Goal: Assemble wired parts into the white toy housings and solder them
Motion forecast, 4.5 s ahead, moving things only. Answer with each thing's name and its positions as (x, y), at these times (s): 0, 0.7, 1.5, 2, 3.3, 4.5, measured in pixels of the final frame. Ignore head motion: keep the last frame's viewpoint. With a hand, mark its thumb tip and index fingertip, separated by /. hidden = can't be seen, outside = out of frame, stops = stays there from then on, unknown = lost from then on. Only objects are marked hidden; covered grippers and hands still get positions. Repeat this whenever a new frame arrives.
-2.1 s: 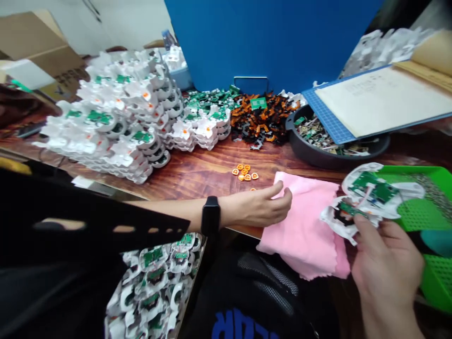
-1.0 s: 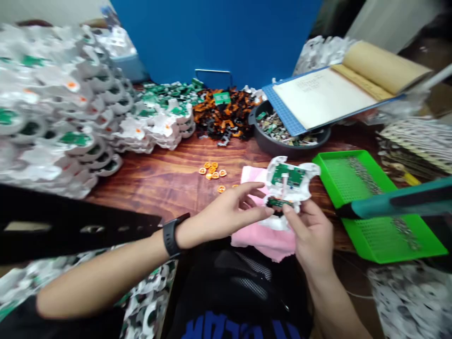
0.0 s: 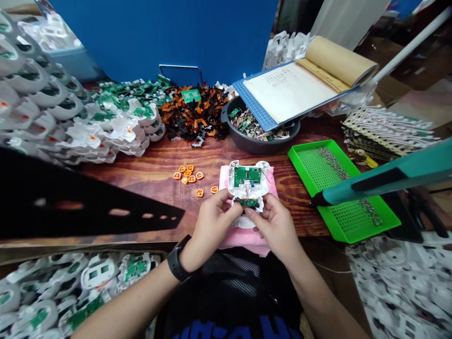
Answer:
white toy housing with green circuit boards: (248, 188) (248, 197) (248, 197) (253, 201) (270, 204) (267, 203)
teal electric screwdriver: (388, 178) (388, 178) (388, 178) (388, 178) (420, 160) (386, 95)
left hand: (240, 205)/(243, 203) (243, 214)/(244, 211) (241, 213)/(241, 214) (241, 217)/(244, 208) (265, 217)/(266, 186) (264, 216)/(261, 190)
right hand: (245, 209)/(249, 203) (257, 196)/(250, 191) (253, 196)/(246, 195) (254, 204)/(264, 181) (344, 197)/(368, 175) (356, 101)/(386, 95)

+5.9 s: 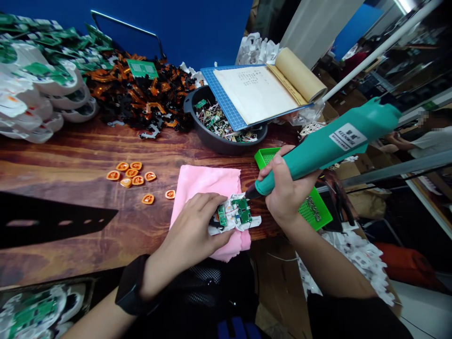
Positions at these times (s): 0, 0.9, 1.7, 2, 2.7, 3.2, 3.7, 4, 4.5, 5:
teal electric screwdriver: (326, 148) (344, 125) (341, 127) (341, 128) (340, 127) (371, 157) (358, 180) (361, 189) (398, 146) (337, 120)
right hand: (277, 157)/(294, 154) (329, 119)/(350, 119) (325, 121)/(346, 122) (328, 121)/(350, 124) (316, 124)/(319, 126) (324, 155)/(322, 153) (293, 183)/(298, 178) (287, 190)/(292, 188) (345, 140)/(344, 136) (312, 121)/(316, 121)

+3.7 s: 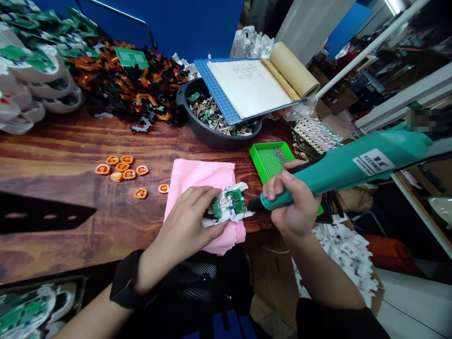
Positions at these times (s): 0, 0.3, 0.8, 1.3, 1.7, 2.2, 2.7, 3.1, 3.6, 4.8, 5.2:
white toy housing with green circuit boards: (227, 204) (227, 205) (228, 204) (226, 204) (226, 203) (226, 203) (227, 203) (227, 203) (228, 203) (224, 213) (219, 211)
teal electric screwdriver: (346, 167) (349, 174) (383, 137) (328, 115) (326, 116) (327, 117) (332, 120) (328, 120) (366, 127) (326, 113) (323, 115)
left hand: (225, 218)/(223, 194) (224, 218)/(224, 194) (224, 218)/(223, 194) (223, 216)/(222, 193) (223, 217)/(222, 193) (223, 217)/(222, 193) (223, 217)/(222, 193) (222, 217)/(222, 194) (233, 231)/(233, 199) (228, 233)/(235, 196) (205, 227)/(211, 191)
right hand: (286, 173)/(290, 169) (279, 180)/(285, 178) (336, 132)/(335, 129) (305, 115)/(309, 116) (302, 116)/(306, 117) (303, 117)/(307, 117) (307, 119)/(311, 119) (304, 118)/(308, 119) (340, 123)/(343, 121) (304, 111)/(306, 112) (300, 113)/(303, 113)

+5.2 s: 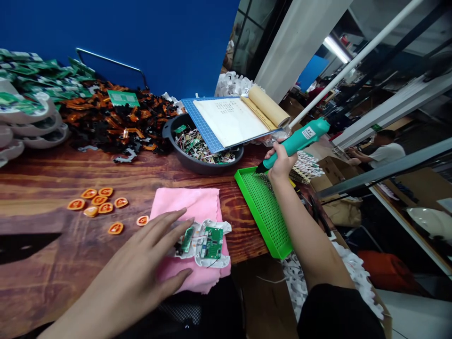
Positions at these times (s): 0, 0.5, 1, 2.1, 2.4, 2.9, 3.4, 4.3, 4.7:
teal electric screwdriver: (295, 144) (299, 144) (290, 169) (263, 185) (320, 147) (301, 152) (304, 151) (275, 206) (275, 205)
left hand: (186, 263)/(194, 222) (200, 254)/(198, 218) (204, 257)/(200, 229) (202, 258)/(199, 230) (203, 254)/(198, 229) (202, 253)/(198, 226) (199, 256)/(200, 223) (206, 258)/(200, 228) (205, 259)/(200, 228)
right hand: (275, 143)/(278, 143) (281, 141)/(284, 143) (253, 173)/(256, 168) (213, 197)/(218, 186) (292, 144)/(296, 144) (282, 149)/(286, 149) (286, 147)/(290, 148) (230, 213)/(236, 201) (233, 211)/(239, 198)

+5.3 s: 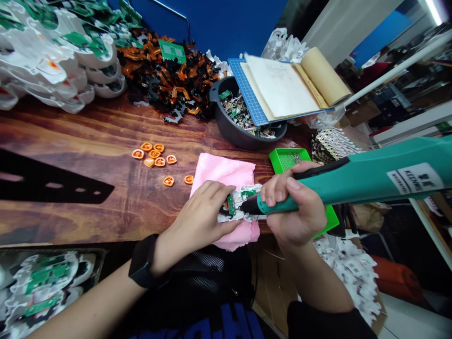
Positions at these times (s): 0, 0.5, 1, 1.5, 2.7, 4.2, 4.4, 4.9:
teal electric screwdriver: (355, 179) (360, 184) (379, 133) (359, 132) (371, 162) (339, 143) (355, 142) (374, 138)
right hand: (289, 181)/(296, 172) (287, 187)/(294, 172) (356, 123)/(356, 126) (336, 125)/(338, 127) (348, 146)/(324, 155) (254, 154)/(257, 154) (289, 144)/(286, 136) (351, 128)/(353, 131)

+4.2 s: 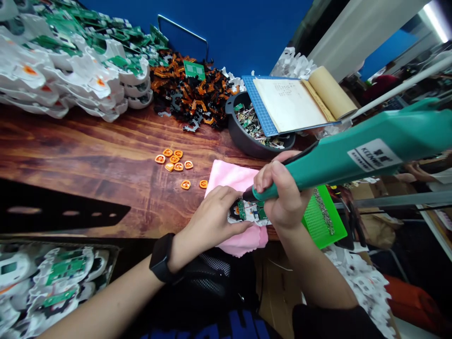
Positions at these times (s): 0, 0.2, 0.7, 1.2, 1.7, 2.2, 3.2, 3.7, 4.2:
teal electric screwdriver: (350, 156) (364, 157) (383, 151) (369, 149) (371, 152) (379, 151) (388, 215) (385, 226) (395, 225)
left hand: (250, 222)/(248, 200) (250, 222)/(249, 199) (246, 219)/(248, 196) (244, 219)/(247, 196) (244, 219)/(246, 195) (244, 220)/(246, 196) (249, 223)/(248, 200) (249, 224)/(249, 198) (251, 226)/(253, 192)
right hand: (272, 162)/(274, 162) (305, 155)/(301, 148) (359, 140)/(362, 144) (348, 139)/(349, 143) (351, 141)/(351, 144) (360, 139)/(358, 144) (325, 202)/(325, 195) (288, 215)/(294, 206) (351, 206)/(354, 204)

